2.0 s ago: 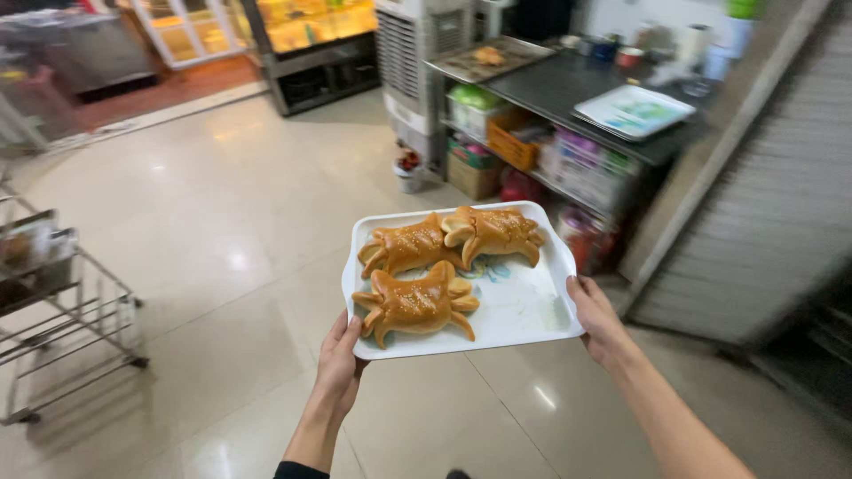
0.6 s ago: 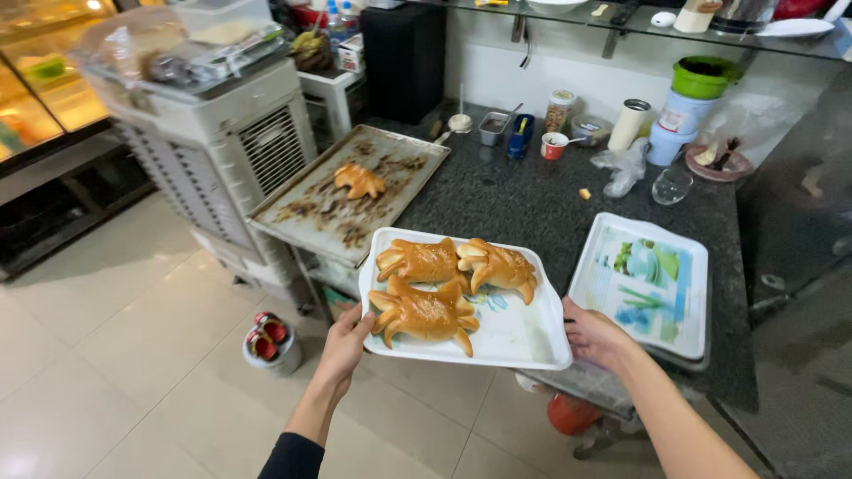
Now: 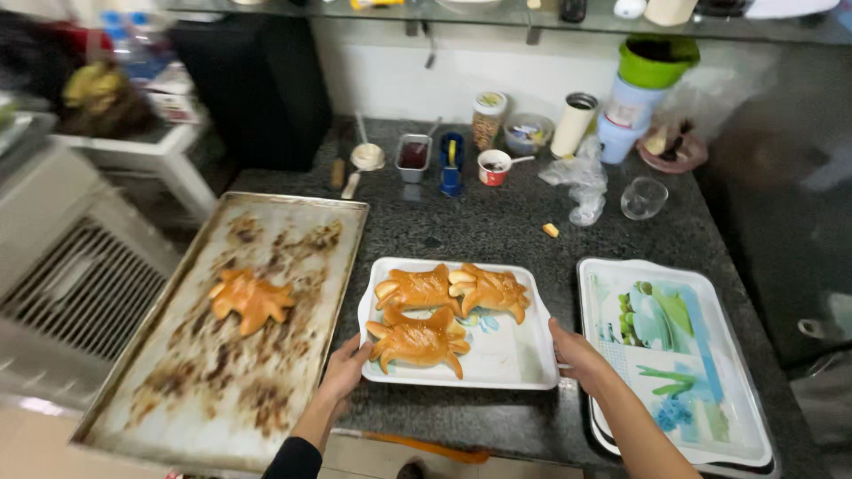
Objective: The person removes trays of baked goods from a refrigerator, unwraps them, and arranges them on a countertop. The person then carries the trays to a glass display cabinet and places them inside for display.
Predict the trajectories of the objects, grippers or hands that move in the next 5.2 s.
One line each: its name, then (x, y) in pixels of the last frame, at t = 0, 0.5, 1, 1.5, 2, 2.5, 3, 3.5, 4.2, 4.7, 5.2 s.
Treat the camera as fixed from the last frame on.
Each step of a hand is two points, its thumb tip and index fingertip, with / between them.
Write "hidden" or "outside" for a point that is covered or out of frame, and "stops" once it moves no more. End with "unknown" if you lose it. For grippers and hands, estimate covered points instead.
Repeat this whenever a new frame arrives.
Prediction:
white plastic serving tray: (458, 325) (461, 317) (457, 301) stops
crab-shaped sesame bread: (418, 287) (427, 282) (428, 272) (428, 272) (428, 272) (428, 272) (428, 272) (428, 272) (428, 272) (427, 273) (434, 268)
crab-shaped bread with pale claw: (491, 290) (496, 283) (494, 274) (494, 274) (494, 274) (472, 273) (512, 261) (600, 282) (484, 330) (492, 332) (492, 332)
crab-shaped sesame bread: (419, 341) (424, 334) (423, 318) (423, 318) (423, 318) (423, 318) (423, 318) (423, 318) (419, 314) (416, 305) (416, 305)
crab-shaped sesame bread: (250, 298) (250, 298) (250, 298) (249, 295) (236, 265) (340, 221) (432, 217) (509, 263) (485, 258) stops
left hand: (368, 344)/(371, 333) (357, 330)/(354, 321) (228, 338)/(233, 333) (242, 306)/(241, 308) (225, 268)/(210, 274) (358, 243)/(308, 215) (439, 251)/(403, 191) (486, 277)/(526, 234) (413, 290)/(413, 245) (409, 284)/(410, 248) (426, 280)/(439, 225)
right hand: (551, 321)/(538, 335) (527, 295)/(539, 306) (325, 272)/(326, 279) (262, 274)/(271, 276) (252, 255)/(258, 263) (448, 261)/(458, 232) (524, 272)/(531, 236) (600, 291)/(618, 256) (496, 342)/(491, 295) (481, 299)/(494, 262) (490, 271)/(495, 232)

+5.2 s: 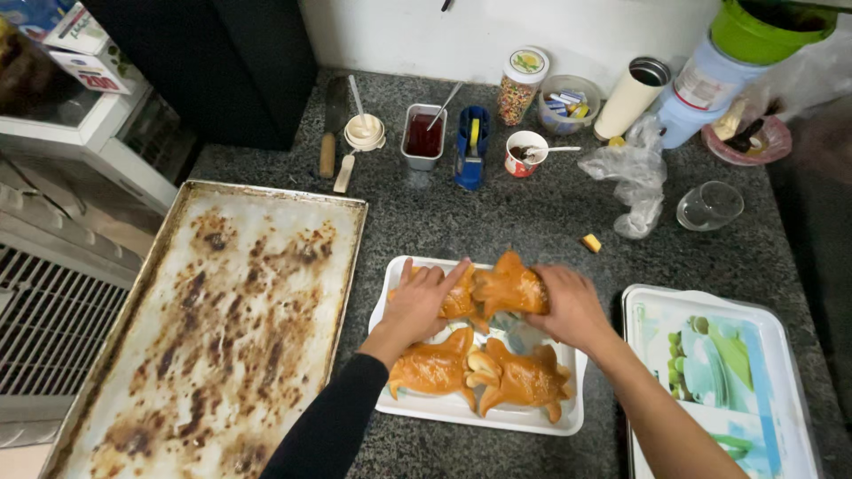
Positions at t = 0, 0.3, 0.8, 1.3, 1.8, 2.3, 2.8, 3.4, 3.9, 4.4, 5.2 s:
white plastic serving tray: (479, 346) (479, 346) (479, 346) (479, 346) (479, 346) (479, 346) (479, 346) (479, 346) (478, 353) (373, 366) outside
crab-shaped sesame bread: (450, 291) (402, 245) (336, 242) (502, 269) (550, 313) (534, 302) (519, 307) (537, 309) (540, 313) (424, 278) outside
crab-shaped bread with pale claw: (522, 378) (522, 378) (522, 378) (522, 378) (522, 378) (522, 378) (522, 378) (522, 378) (520, 386) (433, 373) outside
crab-shaped sesame bread: (433, 367) (433, 367) (433, 367) (433, 367) (433, 367) (433, 367) (433, 367) (433, 367) (424, 375) (310, 440) outside
crab-shaped sesame bread: (513, 287) (480, 255) (421, 285) (415, 280) (415, 280) (440, 281) (462, 298) (449, 294) (448, 297) (310, 313) outside
left hand: (443, 325)/(463, 258) (400, 280)/(371, 205) (343, 277)/(303, 210) (489, 304)/(512, 233) (553, 343)/(578, 279) (439, 306)/(463, 242) (445, 323)/(476, 263) (380, 338)/(358, 317) (371, 369)/(378, 344) (254, 448)/(246, 412) outside
right hand: (525, 318)/(533, 267) (491, 285)/(501, 235) (432, 315)/(434, 260) (581, 283)/(579, 268) (584, 314)/(597, 289) (558, 332)/(552, 280) (536, 339)/(532, 285) (602, 334)/(596, 336) (611, 358)/(589, 365) (502, 297)/(489, 305) outside

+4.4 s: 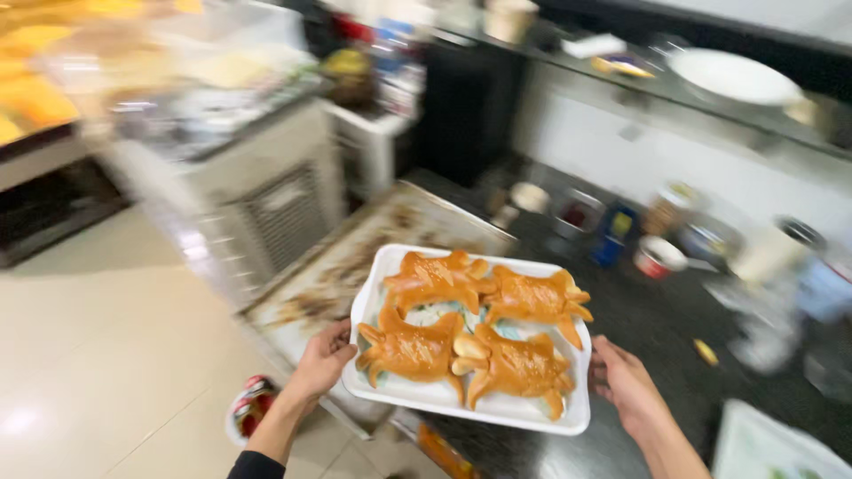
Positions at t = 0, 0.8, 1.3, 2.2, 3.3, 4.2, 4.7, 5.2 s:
white plastic serving tray: (469, 338) (109, 423) outside outside outside outside outside outside
crab-shaped sesame bread: (535, 297) (119, 338) outside outside outside outside outside outside
crab-shaped bread with pale claw: (516, 367) (176, 386) outside outside outside outside outside outside
crab-shaped sesame bread: (413, 349) outside outside outside outside outside outside outside
crab-shaped sesame bread: (437, 281) outside outside outside outside outside outside outside
left hand: (357, 348)/(362, 322) outside outside outside outside outside outside outside
right hand: (598, 340)/(581, 347) (223, 297)/(213, 308) outside outside outside outside outside outside

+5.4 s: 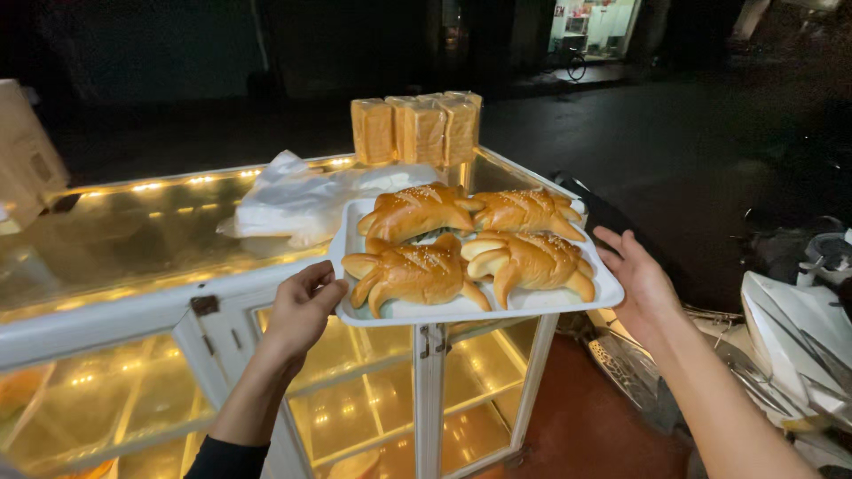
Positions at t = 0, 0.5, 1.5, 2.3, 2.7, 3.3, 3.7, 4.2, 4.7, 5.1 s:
white plastic serving tray: (475, 261) (464, 181) (401, 151) (362, 170) (504, 145) (516, 177) (468, 190) (462, 194) stops
crab-shaped sesame bread: (523, 212) (494, 147) (441, 123) (405, 140) (546, 121) (549, 155) (498, 163) (484, 166) stops
crab-shaped bread with pale claw: (530, 262) (504, 176) (432, 144) (392, 164) (526, 142) (540, 174) (499, 186) stops
crab-shaped sesame bread: (415, 273) (421, 196) (352, 148) (305, 168) (451, 135) (470, 174) (430, 200) stops
crab-shaped sesame bread: (418, 213) (414, 157) (366, 122) (326, 138) (469, 110) (481, 152) (429, 171) (418, 175) stops
pack of white plastic bags: (290, 202) (290, 202) (267, 198) (150, 214) (169, 222) stops
pack of green-printed plastic bags: (397, 181) (397, 181) (397, 181) (397, 181) (398, 190) (326, 196) (294, 206) stops
white-framed glass cabinet door: (490, 379) (490, 379) (490, 379) (490, 379) (490, 379) (490, 379) (490, 379) (490, 379) (490, 379) (498, 292)
left hand: (345, 281)/(348, 287) (369, 208)/(367, 218) (314, 202)/(316, 190) (213, 252)/(198, 199) (448, 213)/(424, 171) (374, 217)/(355, 191) (379, 211)/(357, 188) (424, 245)/(400, 209) (394, 253)/(380, 226) (390, 251)/(377, 223)
right hand: (626, 234)/(592, 233) (554, 163)/(544, 154) (475, 150)/(485, 133) (445, 175)/(456, 155) (578, 156)/(592, 142) (585, 185)/(584, 176) (541, 188)/(535, 177) (550, 173)/(545, 177) (452, 308)/(454, 315) (444, 334)/(444, 351)

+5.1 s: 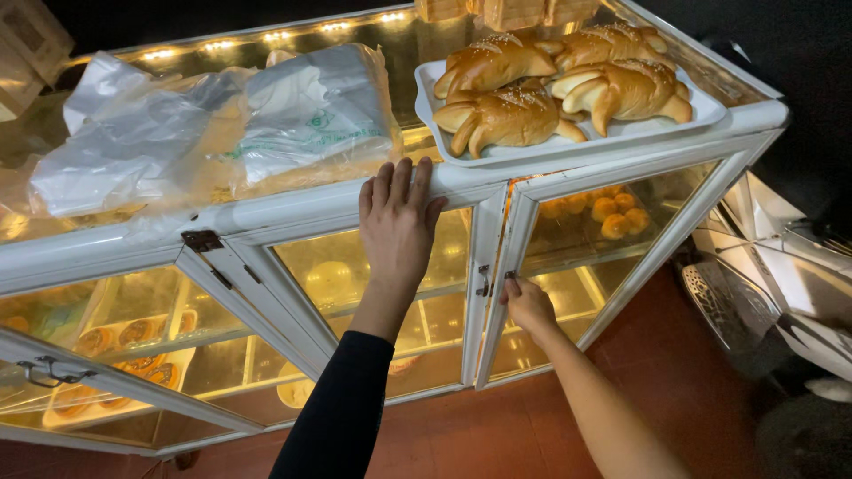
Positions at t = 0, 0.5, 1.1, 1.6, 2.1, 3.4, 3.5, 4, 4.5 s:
white plastic serving tray: (566, 101) (566, 101) (566, 101) (566, 101) (566, 101) (786, 184) outside (699, 452) (541, 342)
crab-shaped sesame bread: (607, 47) (607, 47) (607, 47) (607, 47) (607, 47) (829, 51) outside (728, 367) (555, 307)
crab-shaped bread with pale claw: (622, 90) (622, 90) (622, 90) (622, 90) (622, 90) outside outside (738, 461) (564, 348)
crab-shaped sesame bread: (506, 117) (506, 117) (506, 117) (506, 117) (506, 117) (642, 207) (725, 286) (620, 460) (501, 360)
crab-shaped sesame bread: (495, 63) (495, 63) (495, 63) (495, 63) (495, 63) (616, 74) (688, 122) (607, 361) (488, 318)
white-framed glass cabinet door: (599, 266) (650, 329) outside stops
white-framed glass cabinet door: (393, 306) (385, 304) (389, 368) outside outside (227, 450) stops
left hand: (441, 197)/(423, 156) (490, 281)/(473, 274) (453, 371)/(435, 357) (311, 458)/(238, 375) (149, 404)/(84, 390) (530, 260)/(534, 224) (578, 332)/(572, 271) outside/(529, 449) (463, 401)/(458, 380)
right hand: (507, 281)/(505, 300) (709, 270)/(696, 244) (667, 305)/(682, 279) (494, 377)/(487, 355) (463, 282)/(435, 273) outside outside outside/(807, 472) (597, 383)/(580, 376)

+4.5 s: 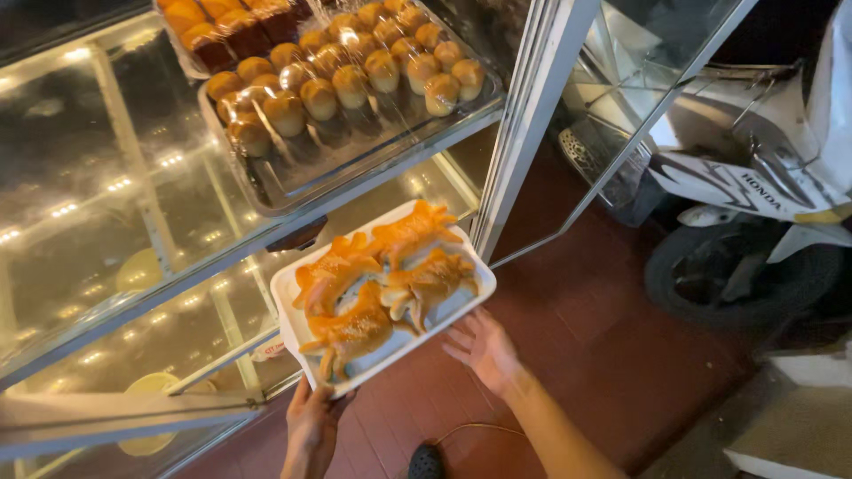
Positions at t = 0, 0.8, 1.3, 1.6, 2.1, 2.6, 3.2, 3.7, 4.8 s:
white plastic serving tray: (383, 295) (389, 198) (376, 227) stops
crab-shaped bread with pale claw: (430, 283) (422, 195) stops
crab-shaped sesame bread: (351, 329) (366, 232) stops
white-framed glass cabinet door: (619, 113) (619, 113) (619, 113) (619, 113) (610, 80) (654, 92) (686, 202) (553, 347) hidden
white-framed glass cabinet door: (106, 426) (106, 426) (106, 426) (106, 426) (106, 426) (106, 426) (106, 426) (106, 426) outside
left hand: (329, 388)/(321, 361) (347, 273)/(345, 260) (346, 272)/(323, 266) (437, 258)/(432, 235) outside outside (665, 146)/(717, 14) (366, 423)/(355, 303) outside
right hand: (479, 309)/(463, 304) (447, 260)/(436, 264) (460, 253)/(445, 258) (541, 192)/(517, 188) outside outside outside (708, 325)/(786, 234) unknown

